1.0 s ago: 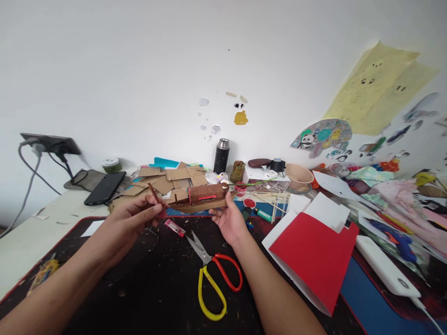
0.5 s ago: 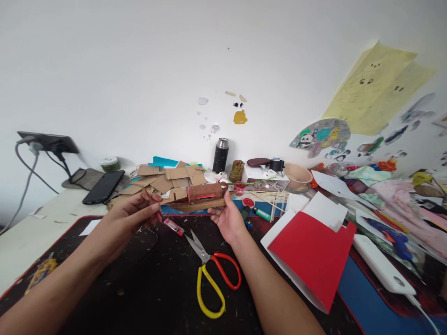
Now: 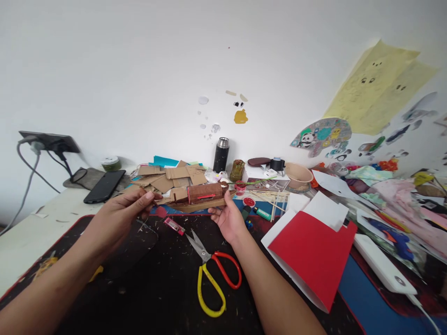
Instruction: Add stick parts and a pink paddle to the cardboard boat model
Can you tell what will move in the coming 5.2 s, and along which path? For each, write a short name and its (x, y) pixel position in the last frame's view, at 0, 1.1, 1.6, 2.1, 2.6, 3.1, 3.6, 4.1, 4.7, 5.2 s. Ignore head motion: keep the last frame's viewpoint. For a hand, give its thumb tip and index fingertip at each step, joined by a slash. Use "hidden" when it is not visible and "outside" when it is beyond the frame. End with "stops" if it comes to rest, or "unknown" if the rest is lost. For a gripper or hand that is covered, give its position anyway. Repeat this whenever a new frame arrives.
stick paddle with pink blade: (156, 201) (176, 192) (176, 199) (178, 202) (179, 204) (177, 207) (179, 208) stops
left hand: (157, 193)/(156, 202) (173, 178)/(167, 186) (175, 181)/(172, 190) (182, 185)/(175, 192) (178, 188)/(170, 196) (179, 189)/(170, 197) (179, 191)/(172, 198) stops

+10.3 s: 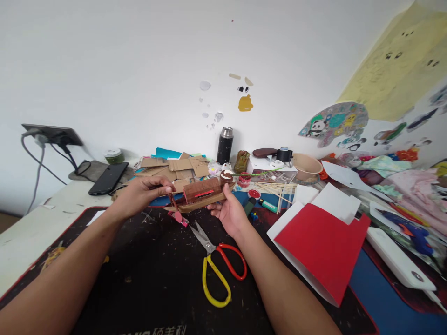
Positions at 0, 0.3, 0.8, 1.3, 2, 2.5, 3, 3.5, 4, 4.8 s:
left hand: (174, 189)/(170, 193) (175, 190)/(170, 193) (175, 189)/(169, 194) (175, 186)/(168, 191) (167, 189)/(159, 191) (170, 193)/(164, 194) (168, 194)/(163, 194) (168, 194)/(161, 198) stops

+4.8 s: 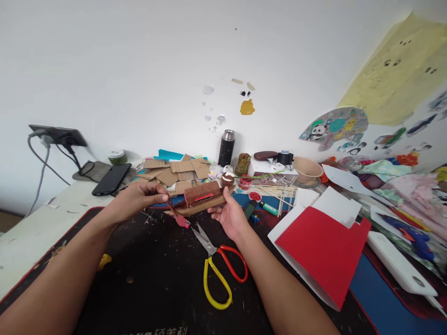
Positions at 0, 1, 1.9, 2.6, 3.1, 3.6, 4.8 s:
stick paddle with pink blade: (175, 211) (175, 211) (175, 211) (175, 212) (175, 211) (175, 212) (155, 195)
left hand: (171, 198)/(164, 200) (170, 196)/(165, 199) (170, 196)/(165, 199) (170, 196)/(164, 199) (171, 197)/(165, 199) (171, 197)/(165, 199) (149, 180)/(140, 184)

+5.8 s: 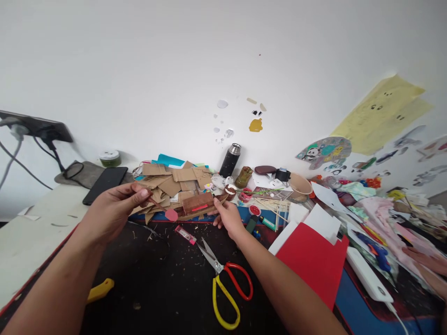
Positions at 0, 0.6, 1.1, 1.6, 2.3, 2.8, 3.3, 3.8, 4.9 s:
cardboard boat model: (197, 207) (196, 198) stops
stick paddle with pink blade: (162, 207) (148, 196) (146, 189) (155, 197) (133, 197) (167, 212) (179, 221) (182, 227) (189, 230)
yellow hot glue gun: hidden hidden hidden (40, 278) (177, 220) (218, 218) (223, 217) (219, 226) (230, 219)
left hand: (155, 192)/(143, 197) (142, 181)/(136, 187) (137, 178)/(130, 183) (143, 183)/(135, 186) (128, 180)/(113, 184) (164, 193)/(154, 198) (178, 203)/(170, 207) (181, 207)/(174, 211) (187, 212)/(179, 215)
right hand: (211, 197)/(213, 204) (209, 218)/(208, 223) (111, 294)/(121, 271) (67, 312)/(75, 305) (184, 219)/(183, 229) (215, 215)/(199, 225) (217, 220)/(202, 230) (208, 226)/(197, 245) (216, 220)/(207, 232)

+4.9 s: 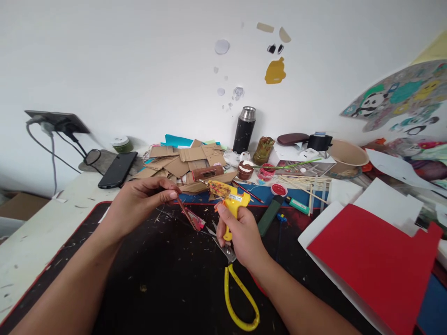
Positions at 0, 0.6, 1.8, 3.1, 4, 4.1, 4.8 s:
stick paddle with pink blade: (187, 214) (203, 215) (208, 203) (174, 186) (194, 197) stops
left hand: (182, 192)/(176, 197) (195, 197)/(197, 201) (218, 210)/(211, 214) (180, 184)/(174, 191) (200, 199)/(195, 202) (200, 199)/(195, 203) (203, 200)/(194, 206)
right hand: (218, 202)/(214, 216) (215, 206)/(213, 219) (225, 201)/(217, 210) (222, 201)/(208, 208) (218, 202)/(208, 215) (218, 202)/(209, 217) (218, 201)/(212, 218)

